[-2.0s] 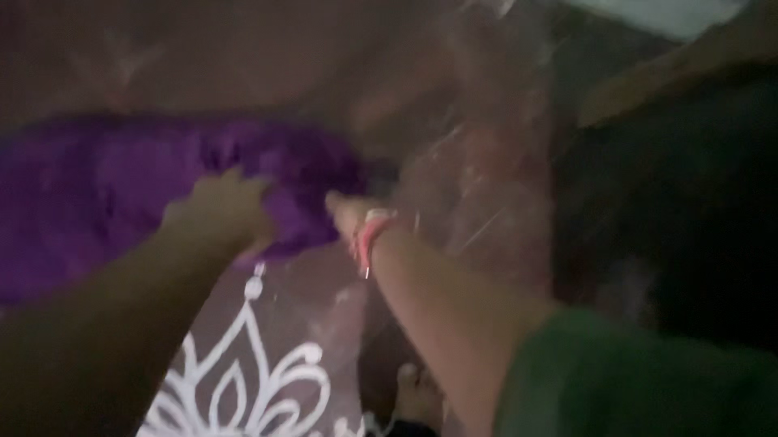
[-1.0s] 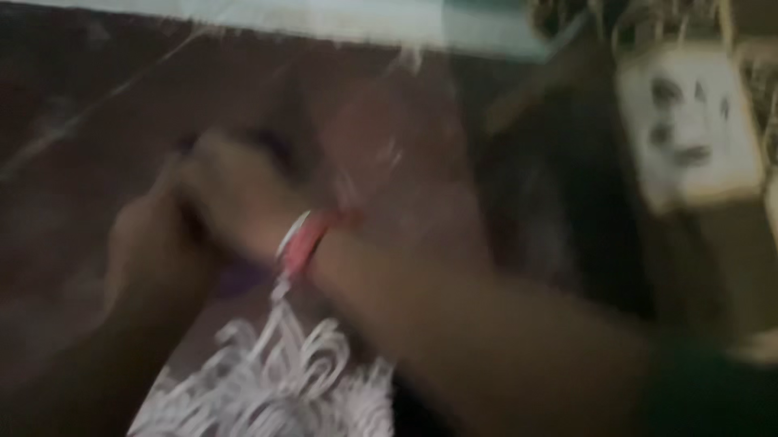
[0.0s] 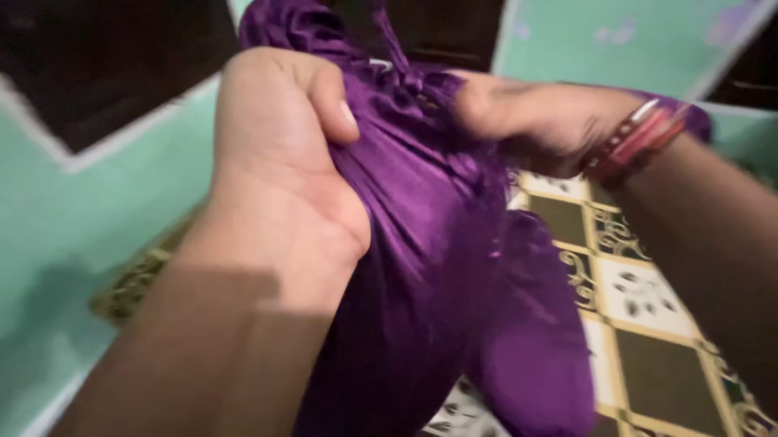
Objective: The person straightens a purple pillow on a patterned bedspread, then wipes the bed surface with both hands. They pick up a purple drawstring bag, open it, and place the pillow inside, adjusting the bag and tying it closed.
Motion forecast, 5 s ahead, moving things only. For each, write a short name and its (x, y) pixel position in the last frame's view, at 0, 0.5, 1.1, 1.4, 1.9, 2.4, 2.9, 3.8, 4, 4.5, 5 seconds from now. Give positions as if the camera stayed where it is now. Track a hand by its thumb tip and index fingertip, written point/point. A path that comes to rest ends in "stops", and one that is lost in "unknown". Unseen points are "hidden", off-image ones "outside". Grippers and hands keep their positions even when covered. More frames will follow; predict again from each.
purple satin bolster pillow: (407, 243) (769, 225) (691, 242) (715, 251) (739, 248) (689, 233) (656, 252) (765, 279) (770, 257) stops
purple satin bolster pillow: (535, 328) (535, 328) (535, 328) (535, 328) (535, 328) (535, 328) (535, 328) (559, 267) (556, 278) (563, 276) (553, 259)
purple satin bolster pillow: hidden hidden hidden hidden hidden (735, 292) (719, 322) stops
left hand: (342, 96)/(295, 106) (599, 111)/(600, 107) (610, 194)/(580, 194) (635, 206)/(617, 209) (677, 201)/(660, 197) (638, 227)/(626, 205) (643, 241)/(572, 237) (627, 281)/(606, 270) (574, 262)/(552, 246) (575, 261)/(544, 290) (609, 247)/(577, 221)
right hand: (439, 114)/(394, 121) (697, 122)/(688, 131) (652, 229)/(660, 219) (656, 211)/(663, 211) (687, 212)/(695, 231) (666, 248)/(679, 251) (650, 247)/(658, 290) (682, 282)/(733, 265) (632, 261)/(638, 233) (621, 266)/(643, 283) (591, 255)/(547, 259)

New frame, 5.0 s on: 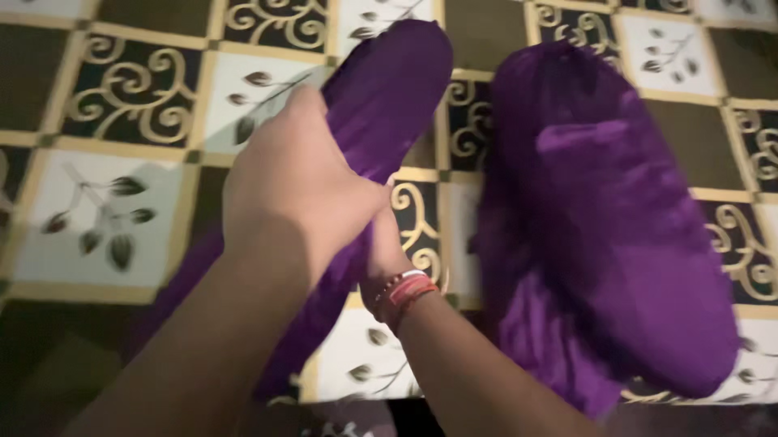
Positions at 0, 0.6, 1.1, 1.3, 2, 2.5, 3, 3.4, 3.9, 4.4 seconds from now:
purple satin bolster pillow: (328, 194) (255, 228) (163, 267) (162, 223) (280, 155) outside outside outside outside outside
left hand: (363, 205)/(317, 155) (222, 218)/(207, 211) (78, 165)/(114, 185) (55, 116)/(77, 150) (257, 165)/(226, 157) outside outside outside outside outside
right hand: (387, 182)/(334, 185) (371, 181)/(396, 194) (259, 205)/(302, 233) (270, 158)/(298, 179) (309, 150)/(381, 151) outside outside outside outside outside

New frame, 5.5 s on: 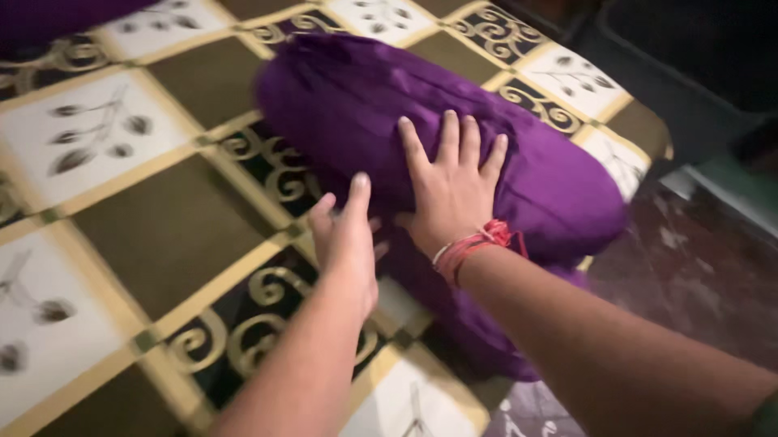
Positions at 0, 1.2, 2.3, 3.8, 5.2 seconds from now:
purple satin bolster pillow: (444, 152) (196, 300) outside outside outside
left hand: (358, 184)/(335, 193) (136, 269)/(39, 283) outside outside outside
right hand: (382, 207)/(384, 121) (127, 261)/(174, 185) outside outside outside

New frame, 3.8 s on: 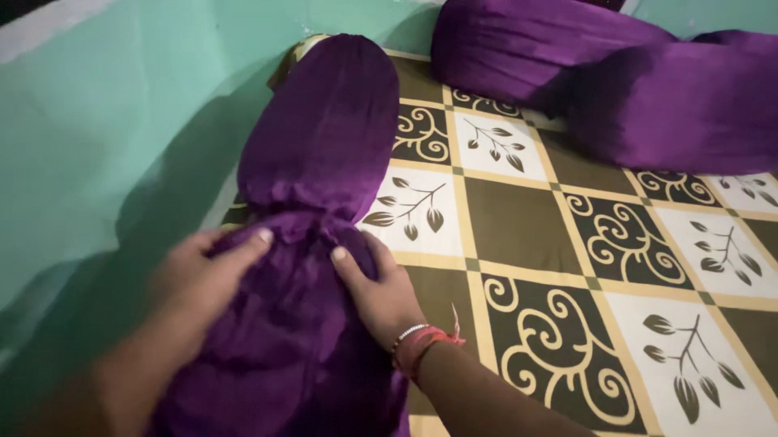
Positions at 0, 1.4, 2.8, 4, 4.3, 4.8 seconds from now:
purple satin bolster pillow: (292, 340) (295, 433) outside outside outside outside
left hand: (265, 239)/(243, 242) (243, 293)/(203, 268) outside outside outside outside
right hand: (337, 250)/(364, 230) (354, 329)/(383, 274) outside/(448, 407) outside outside outside

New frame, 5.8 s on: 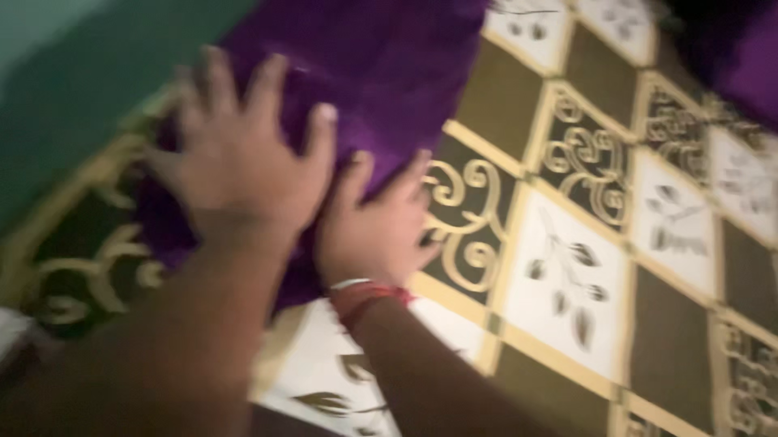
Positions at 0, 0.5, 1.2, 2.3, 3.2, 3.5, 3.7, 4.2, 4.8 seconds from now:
purple satin bolster pillow: (328, 109) (410, 127) hidden hidden hidden hidden hidden hidden hidden
purple satin bolster pillow: hidden hidden outside outside (696, 293) (689, 283) (719, 298) (658, 278) outside
left hand: (317, 106)/(257, 47) (343, 111)/(294, 52) (603, 165)/(559, 164) outside (607, 247)/(552, 241) (596, 244)/(562, 244) (708, 320)/(658, 271) (573, 367)/(544, 321) (602, 315)/(575, 259)
right hand: (360, 163)/(429, 158) (387, 163)/(449, 156) (486, 248)/(523, 224) outside (632, 366)/(660, 317) (628, 425)/(641, 397) (626, 375)/(639, 386) (592, 363)/(554, 369) (701, 392)/(671, 331)

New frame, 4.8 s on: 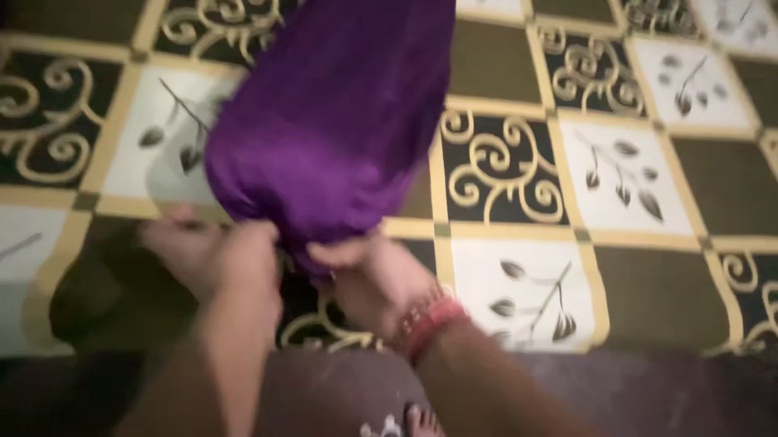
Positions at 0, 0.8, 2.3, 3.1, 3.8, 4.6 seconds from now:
purple satin bolster pillow: (334, 115) (289, 121) (233, 174) (205, 203) (267, 165) (213, 217)
left hand: (267, 235)/(221, 207) (217, 231)/(220, 206) (153, 266)/(176, 287) (62, 244)/(125, 242) (212, 290)/(226, 288) (153, 193)/(75, 165)
right hand: (302, 256)/(290, 216) (259, 302)/(267, 267) (165, 332)/(186, 297) (129, 330)/(82, 272) (212, 297)/(203, 257) (267, 211)/(315, 183)

